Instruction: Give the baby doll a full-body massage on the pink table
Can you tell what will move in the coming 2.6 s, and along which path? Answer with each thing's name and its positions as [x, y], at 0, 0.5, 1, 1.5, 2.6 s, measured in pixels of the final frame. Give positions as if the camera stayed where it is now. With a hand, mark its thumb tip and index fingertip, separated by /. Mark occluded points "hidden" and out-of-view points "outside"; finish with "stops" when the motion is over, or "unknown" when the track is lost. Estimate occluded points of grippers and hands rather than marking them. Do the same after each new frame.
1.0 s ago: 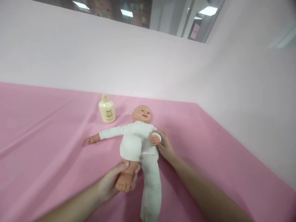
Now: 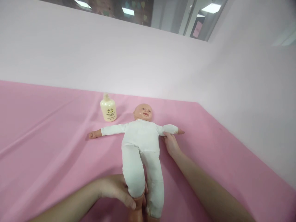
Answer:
right hand: [163, 132]/[162, 128] [162, 132]/[161, 129] [162, 132]/[161, 129] [162, 132]/[161, 128] [159, 137]/[157, 131]

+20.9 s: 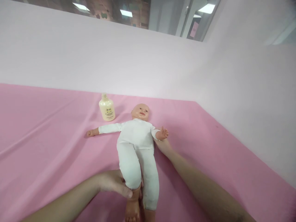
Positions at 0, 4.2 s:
left hand: [129, 201]/[140, 187] [123, 148]/[125, 170]

